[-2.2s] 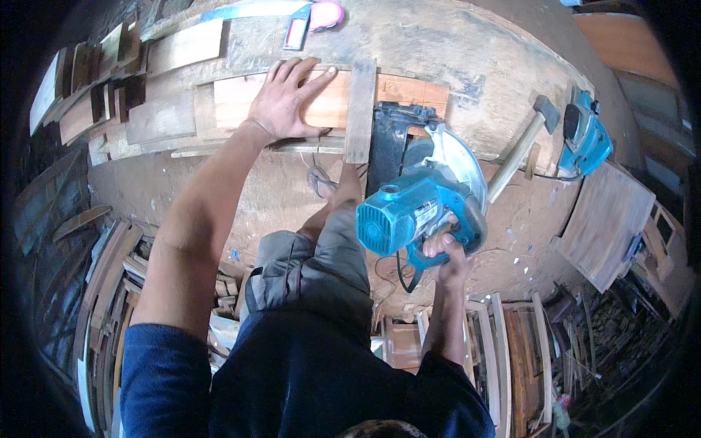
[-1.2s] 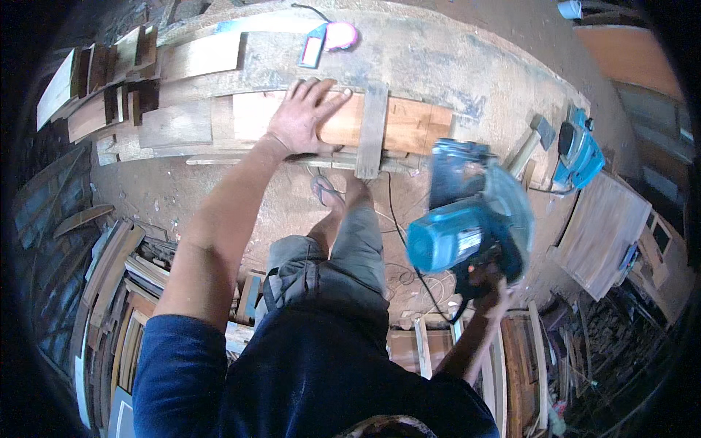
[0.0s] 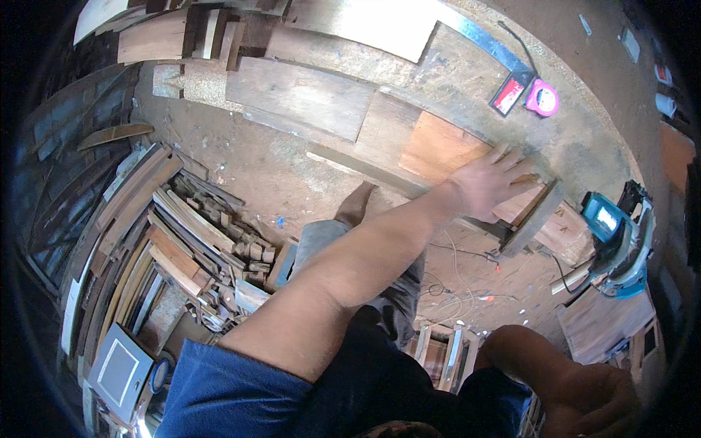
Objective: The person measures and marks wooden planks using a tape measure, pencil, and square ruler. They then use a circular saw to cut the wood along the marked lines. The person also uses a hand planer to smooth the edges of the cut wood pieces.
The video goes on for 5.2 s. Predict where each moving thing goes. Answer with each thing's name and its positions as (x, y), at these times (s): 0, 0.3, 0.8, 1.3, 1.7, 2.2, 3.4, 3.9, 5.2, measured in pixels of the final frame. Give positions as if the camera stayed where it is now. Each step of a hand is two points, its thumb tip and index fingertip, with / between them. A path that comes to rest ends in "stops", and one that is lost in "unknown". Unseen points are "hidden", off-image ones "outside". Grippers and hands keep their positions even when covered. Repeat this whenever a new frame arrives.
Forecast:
black pencil: hidden hidden (480, 127) (479, 125) (480, 124) (480, 124) (477, 137) (456, 158) (452, 155)
left hand: (499, 220)/(537, 179) (507, 217)/(539, 183) (517, 214)/(540, 180) (516, 215)/(542, 181) (516, 215)/(542, 181) (514, 214)/(540, 179) (519, 201)/(539, 176) (525, 194)/(544, 176) (523, 193)/(541, 179)

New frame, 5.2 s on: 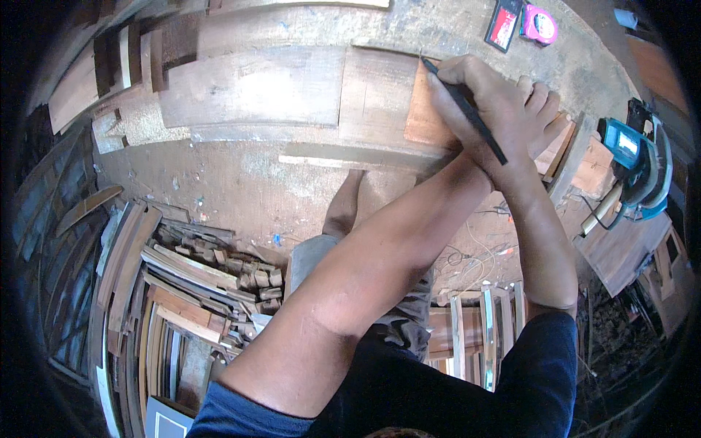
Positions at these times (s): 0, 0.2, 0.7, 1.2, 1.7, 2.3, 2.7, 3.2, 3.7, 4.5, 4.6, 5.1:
black pencil: (467, 108) (463, 107) (470, 104) (491, 15) outside (491, 25) (487, 26) (490, 23) (496, 25) stops
metal try square with red-labelled handle: (503, 24) (503, 24) (503, 24) outside outside (433, 97) (423, 106) (421, 109) stops
left hand: (545, 135)/(560, 115) (545, 136)/(562, 114) (540, 133)/(556, 109) (535, 135)/(553, 112) (525, 169)/(559, 115) (560, 134)/(542, 81) (528, 84)/(472, 36) (520, 75)/(468, 34) (520, 72)/(469, 34) (516, 69)/(470, 36) stops
right hand: (437, 88)/(449, 80) (438, 88)/(449, 81) (444, 80)/(453, 70) (484, 18)/(508, 17) outside (491, 50)/(476, 46) (479, 52)/(461, 41) (483, 51)/(461, 34) (488, 51)/(466, 33) stops

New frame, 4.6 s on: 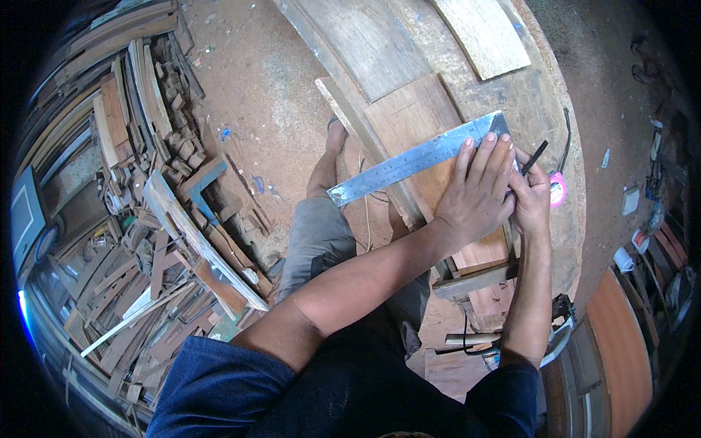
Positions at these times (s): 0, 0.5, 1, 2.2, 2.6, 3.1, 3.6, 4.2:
black pencil: (531, 161) (533, 160) (532, 161) (534, 112) (391, 130) (374, 144) (503, 82) (483, 93)
metal try square with red-labelled handle: (427, 154) (427, 154) (427, 154) (421, 154) (384, 175) (372, 181) (422, 156) (414, 157)
left hand: (509, 193)/(507, 148) (508, 192)/(506, 148) (507, 193)/(507, 146) (509, 198)/(506, 151) (508, 193)/(505, 147) (512, 204)/(507, 154) (510, 197)/(500, 165) (503, 193)/(495, 179)
right hand: (507, 167)/(505, 145) (508, 166)/(505, 145) (508, 166)/(506, 144) (508, 112)/(493, 118) (377, 147)/(389, 143) (368, 160)/(376, 156) (480, 84)/(474, 84) (475, 90)/(490, 108)

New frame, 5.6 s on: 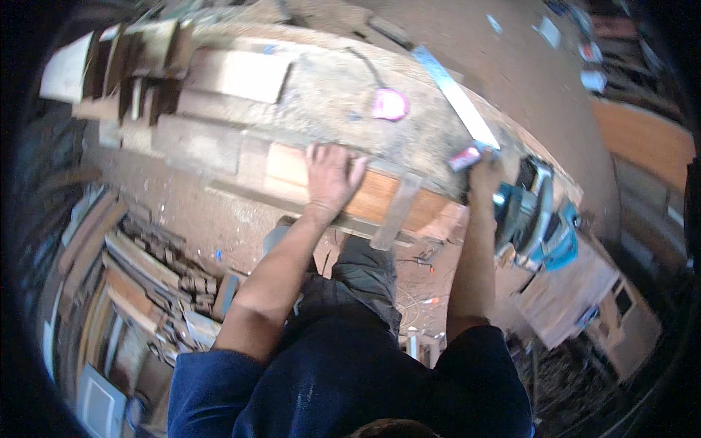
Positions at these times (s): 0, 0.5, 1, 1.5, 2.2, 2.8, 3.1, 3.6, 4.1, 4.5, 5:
teal circular saw: (524, 208) (524, 208) (524, 208) (524, 208) (498, 282) (422, 280) (419, 278) (423, 268) (427, 262) (430, 256) (439, 242)
left hand: (366, 160)/(354, 157) (364, 155)/(351, 152) (368, 150)/(356, 148) (377, 180)/(369, 154) (363, 212)/(393, 173) (365, 209)/(394, 172) (365, 211)/(395, 173) (363, 212)/(395, 174) stops
right hand: (488, 148)/(487, 153) (488, 330)/(495, 289) (417, 412)/(438, 385) (498, 260)/(522, 260) (501, 314)/(508, 306) (427, 314)/(430, 306) (426, 312)/(430, 306) (429, 308)/(435, 299) (436, 303)/(440, 295) (442, 298)/(445, 290) (453, 289)/(458, 278)

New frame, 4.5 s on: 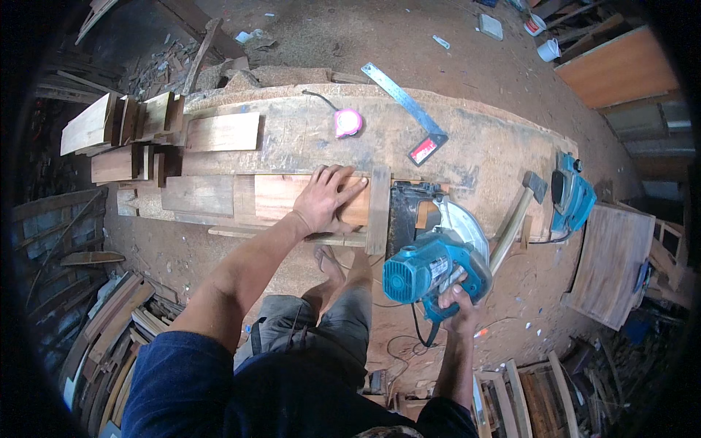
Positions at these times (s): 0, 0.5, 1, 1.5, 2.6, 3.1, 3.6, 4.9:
teal circular saw: (436, 254) (438, 234) (439, 223) (441, 214) (515, 135) (503, 138) stops
wooden-handled hatchet: (514, 224) (514, 224) (514, 224) (514, 224) hidden (523, 208) (541, 204) (537, 215)
right hand: (457, 286)/(459, 278) (462, 268)/(466, 258) (466, 259)/(466, 251) (468, 250)/(467, 237) (507, 145)/(514, 140) (503, 224)/(517, 221) (529, 230)/(543, 220) (433, 234)/(452, 225)

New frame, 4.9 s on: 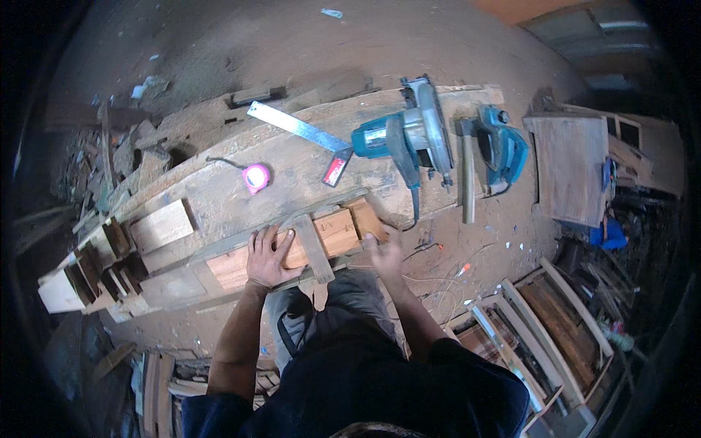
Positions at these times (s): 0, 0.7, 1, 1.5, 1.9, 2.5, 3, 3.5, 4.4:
reddish wooden plank: (287, 251) (287, 251) (287, 251) (281, 254) (283, 249) (290, 248) (234, 262) (193, 296) (179, 218)
small reddish wood offcut: (367, 220) (372, 227) (377, 238) (490, 256) hidden hidden hidden hidden hidden
left hand: (303, 269)/(290, 233) (301, 265)/(293, 228) (301, 265)/(293, 228) (266, 268)/(248, 247) (231, 269)/(227, 264) (234, 267)/(233, 263) (183, 284)/(185, 283) (152, 320)/(156, 313) (162, 291)/(175, 299)
right hand: (370, 239)/(385, 225) (366, 239)/(388, 224) (368, 249)/(385, 235) (488, 262)/(482, 260) (372, 221)/(376, 212) (365, 216)/(362, 212) (331, 226)/(336, 222) (237, 271)/(244, 252) (225, 209)/(219, 183)

